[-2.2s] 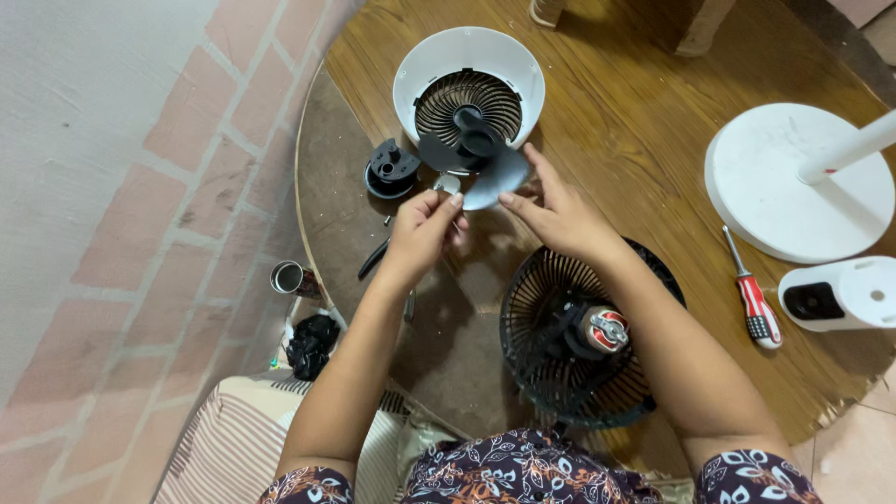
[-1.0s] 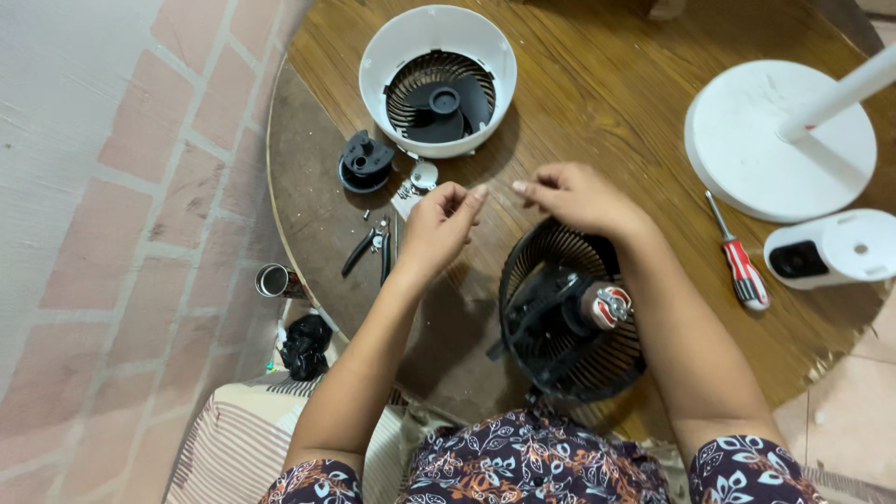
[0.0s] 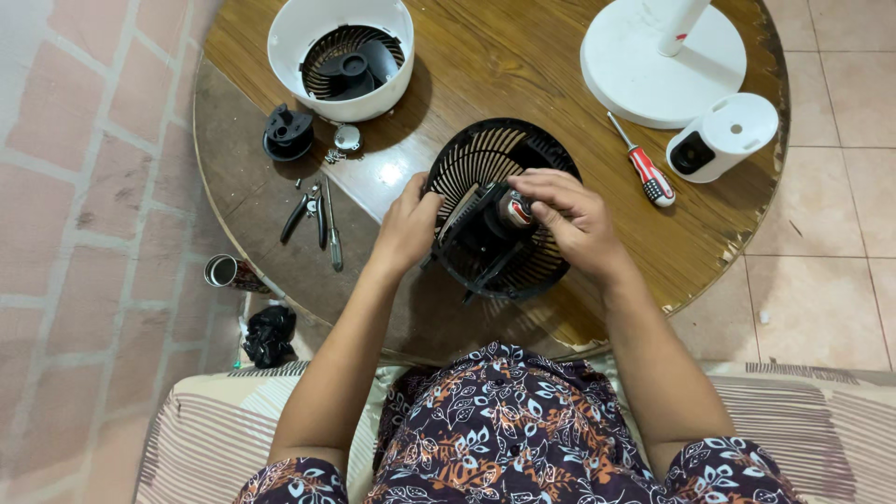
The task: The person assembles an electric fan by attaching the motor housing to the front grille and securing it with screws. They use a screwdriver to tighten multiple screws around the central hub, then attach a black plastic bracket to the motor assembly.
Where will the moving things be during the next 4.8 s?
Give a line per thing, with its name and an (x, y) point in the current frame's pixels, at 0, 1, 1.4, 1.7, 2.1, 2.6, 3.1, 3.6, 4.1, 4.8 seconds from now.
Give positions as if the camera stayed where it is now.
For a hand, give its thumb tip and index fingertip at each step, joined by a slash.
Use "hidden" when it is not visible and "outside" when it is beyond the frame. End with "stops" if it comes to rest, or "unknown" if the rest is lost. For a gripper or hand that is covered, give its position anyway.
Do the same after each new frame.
black fan grille with motor: (501, 210) (504, 184) (500, 184) (493, 184) (482, 184) (468, 180) (438, 179) stops
red-handled screwdriver: (643, 162) (643, 162) (643, 162) (643, 162) (627, 163) (606, 163) (545, 198) stops
left hand: (434, 192)/(433, 177) (431, 199)/(410, 167) (487, 179)/(465, 133) (528, 174)/(518, 163) (521, 182)/(500, 165) (501, 178)/(476, 154) (466, 181)/(446, 161) (460, 175)/(444, 162) (465, 175)/(449, 162) (470, 170)/(450, 160)
right hand: (530, 208)/(519, 190) (528, 203)/(546, 166) (524, 195)/(534, 163) (569, 180)/(571, 157) (618, 189)/(636, 166) (614, 178)/(618, 154) (575, 211)/(558, 190) (569, 203)/(549, 182) (570, 204)/(550, 183) (554, 216)/(538, 189)

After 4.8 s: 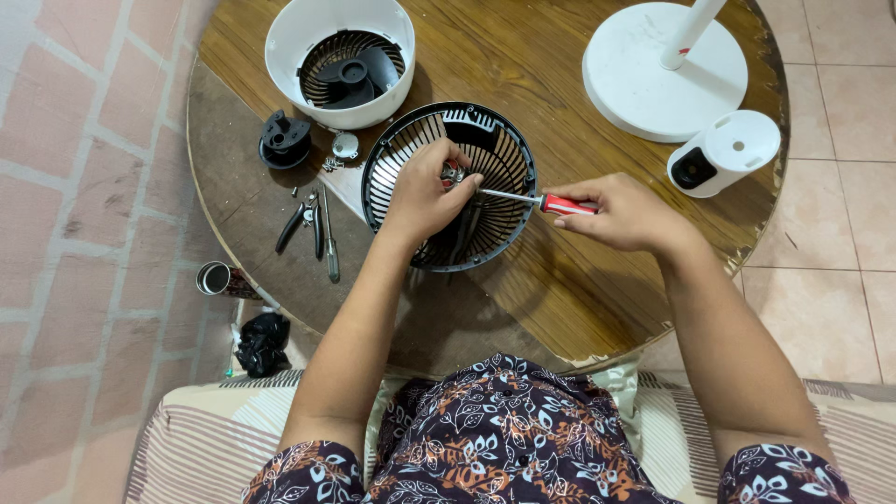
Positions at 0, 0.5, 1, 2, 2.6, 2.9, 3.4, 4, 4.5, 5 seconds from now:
right hand: (561, 224)/(545, 197) (573, 213)/(550, 199) (555, 231)/(543, 215) (573, 221)/(558, 213) (572, 220)/(554, 214) (568, 235)/(555, 199) (572, 220)/(554, 198) (571, 218)/(550, 194) (571, 216)/(555, 207) (571, 215)/(556, 211)

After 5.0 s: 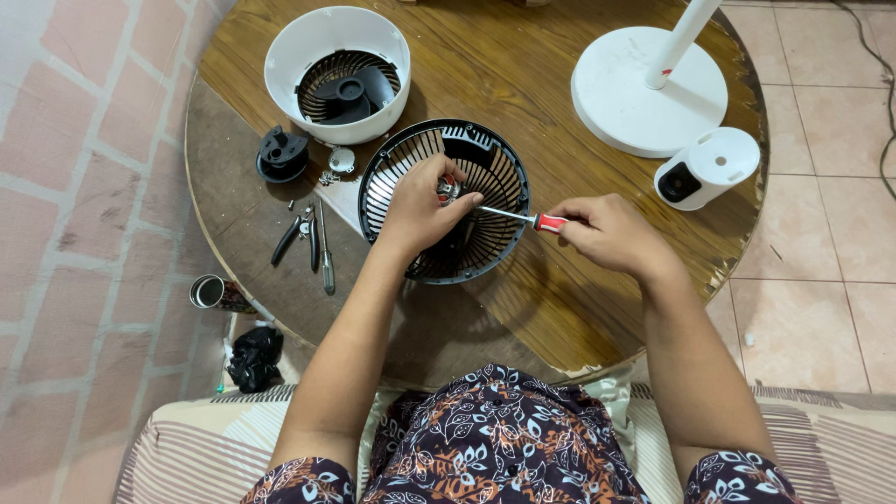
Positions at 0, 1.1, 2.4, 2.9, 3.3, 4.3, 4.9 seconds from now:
right hand: (563, 228)/(549, 223) (557, 229)/(549, 216) (566, 228)/(548, 214) (565, 225)/(552, 218) (563, 235)/(556, 207) (577, 238)/(550, 210) (573, 239)/(548, 211)

